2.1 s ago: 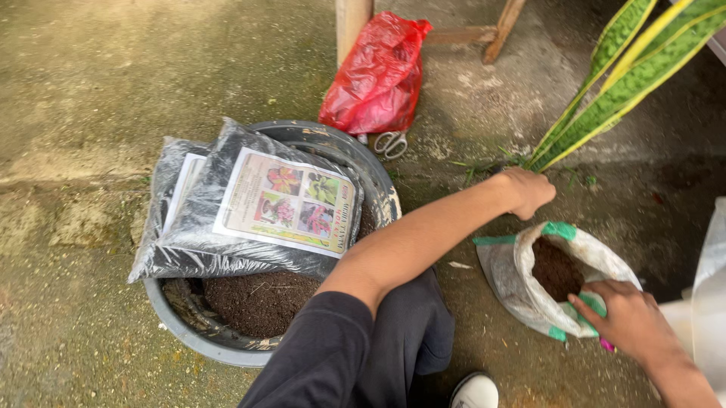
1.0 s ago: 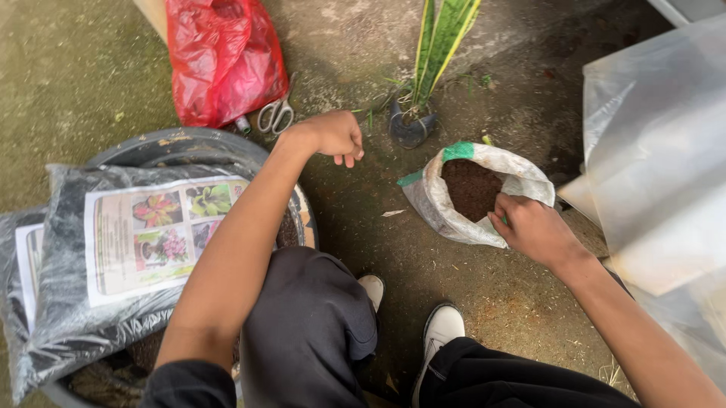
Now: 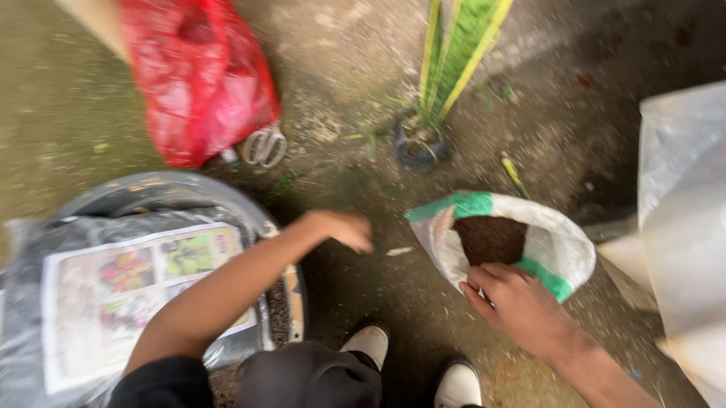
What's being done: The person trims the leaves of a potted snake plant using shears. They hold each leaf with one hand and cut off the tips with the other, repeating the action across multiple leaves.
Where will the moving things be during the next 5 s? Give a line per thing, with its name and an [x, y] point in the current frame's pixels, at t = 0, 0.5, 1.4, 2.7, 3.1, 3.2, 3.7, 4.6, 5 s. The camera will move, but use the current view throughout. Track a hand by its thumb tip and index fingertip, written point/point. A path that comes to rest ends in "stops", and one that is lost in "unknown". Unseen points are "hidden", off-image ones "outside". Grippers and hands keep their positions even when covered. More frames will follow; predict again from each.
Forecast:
metal shears: [268, 141] [268, 141] [268, 141] [268, 141] [268, 141] [268, 141] [262, 143] [279, 147] [396, 160]
white and green sack of soil: [501, 246] [489, 241] [502, 260] [499, 261] [500, 252] [505, 262] [484, 256] stops
left hand: [370, 250]/[357, 250] [435, 302]/[424, 296] [421, 313]/[416, 304] [399, 265]/[400, 266] [407, 258]/[408, 254] [391, 233]/[388, 230] [265, 167]/[252, 148] [285, 168]/[283, 165] [405, 210]/[407, 206]
right hand: [467, 290]/[474, 283] [458, 286]/[467, 280] [492, 307]/[506, 304] [475, 298]/[475, 285] [483, 290]/[481, 281] [488, 293]/[487, 283] [358, 242]/[358, 229] [336, 202]/[337, 197] [403, 175]/[395, 170]

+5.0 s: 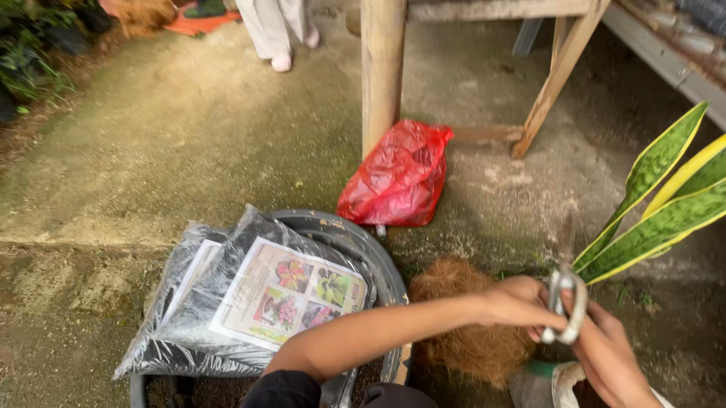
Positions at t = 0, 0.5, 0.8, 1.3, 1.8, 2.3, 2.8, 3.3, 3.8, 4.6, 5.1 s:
metal shears: [564, 289] [636, 343] [679, 374] [689, 382] outside [704, 388] outside outside outside outside outside
left hand: [570, 328]/[563, 328] outside/[616, 375] outside outside/[666, 404] [632, 257]/[638, 242] outside outside outside outside outside outside
right hand: [572, 302]/[555, 296] [622, 369]/[621, 350] [664, 403]/[679, 382] [662, 397]/[664, 384] outside [677, 400]/outside outside outside outside outside outside

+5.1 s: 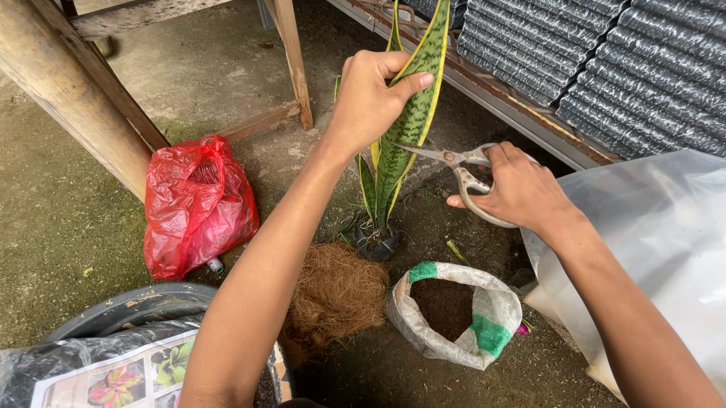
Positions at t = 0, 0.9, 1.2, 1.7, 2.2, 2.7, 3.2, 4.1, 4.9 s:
metal shears: [457, 160] [453, 153] [453, 149] [453, 149] [444, 144] [441, 150] [464, 146] [459, 140] [442, 127]
left hand: [429, 78]/[429, 80] [425, 67]/[421, 77] [424, 65]/[416, 78] [426, 64]/[422, 72] [430, 64]/[425, 72] [427, 64]/[426, 67] [416, 54]/[415, 61] [418, 56]/[417, 57] [410, 28]/[412, 32]
right hand: [449, 208]/[494, 164] [448, 197]/[484, 158] [449, 196]/[486, 145] [453, 181]/[494, 161] [435, 182]/[480, 158] [435, 182]/[481, 166] [450, 189]/[516, 146] [455, 203]/[505, 124] [452, 155]/[491, 145]

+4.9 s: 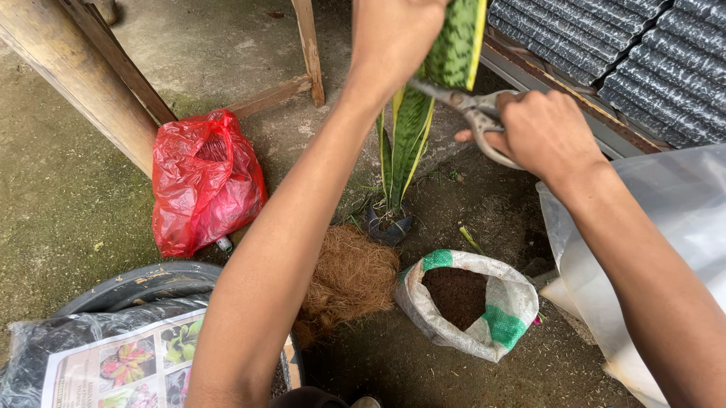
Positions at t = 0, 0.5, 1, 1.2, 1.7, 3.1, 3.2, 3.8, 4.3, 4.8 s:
metal shears: [465, 103] [515, 268] [506, 344] [482, 316] [438, 337] [424, 344] [423, 346] [415, 357] [418, 323] [424, 319]
snake plant leaf cutting: [456, 40] [425, 187] [413, 266] [399, 237] [375, 231] [379, 266] [380, 268] [386, 266] [387, 248] [397, 253]
left hand: outside [433, 176]/[433, 165] [410, 268]/[400, 235] [395, 234]/[392, 222] [369, 232]/[361, 225] [374, 258]/[366, 259] [375, 259]/[369, 260] [383, 291]/[384, 290] [386, 267]/[376, 264] [390, 269]/[381, 272]
right hand: [475, 134]/[517, 123] [506, 285]/[515, 310] [516, 383]/[492, 380] [500, 350]/[481, 356] [446, 359]/[436, 369] [435, 359]/[434, 386] [434, 362]/[433, 391] [424, 375]/[409, 397] [437, 336]/[419, 362] [435, 333]/[422, 358]

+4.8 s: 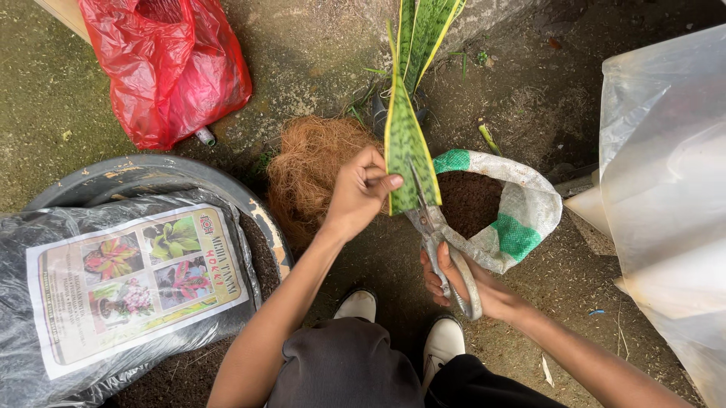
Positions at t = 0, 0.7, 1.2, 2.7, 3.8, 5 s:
metal shears: [433, 231] [429, 228] [433, 226] [423, 217] [456, 174] [471, 197]
snake plant leaf cutting: [406, 153] [404, 167] [406, 177] [401, 197] [389, 214] [397, 304]
left hand: [397, 173]/[385, 176] [401, 196]/[392, 197] [408, 207]/[401, 208] [405, 178]/[397, 189] [402, 197]/[394, 209] [386, 335]/[393, 329]
right hand: [445, 250]/[427, 270] [440, 244]/[424, 266] [441, 238]/[424, 258] [433, 228]/[412, 245] [468, 190]/[441, 212] [459, 218]/[458, 240]

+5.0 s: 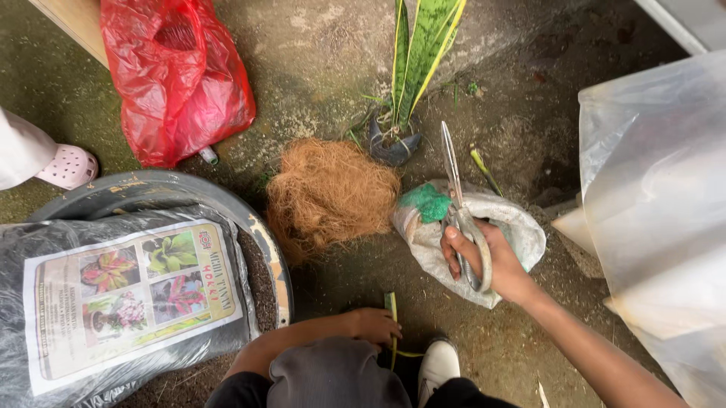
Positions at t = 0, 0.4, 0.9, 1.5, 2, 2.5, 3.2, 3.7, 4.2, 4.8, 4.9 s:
metal shears: [461, 213] [465, 207] [489, 180] [531, 63] [524, 19] [492, 20] [484, 30] [474, 58] [476, 47] stops
snake plant leaf cutting: [392, 323] [393, 314] [375, 270] stops
left hand: [381, 355]/[387, 349] [378, 323]/[386, 320] [375, 270]/[380, 272] outside outside outside outside outside outside outside outside
right hand: [449, 232]/[449, 254] [451, 227]/[453, 248] [480, 198]/[474, 214] [505, 102]/[529, 100] [504, 78]/[564, 13] [483, 70]/[532, 6] [475, 77]/[522, 11] [471, 98]/[515, 36] [468, 90]/[512, 29] [471, 85]/[507, 21] [472, 82]/[504, 24]

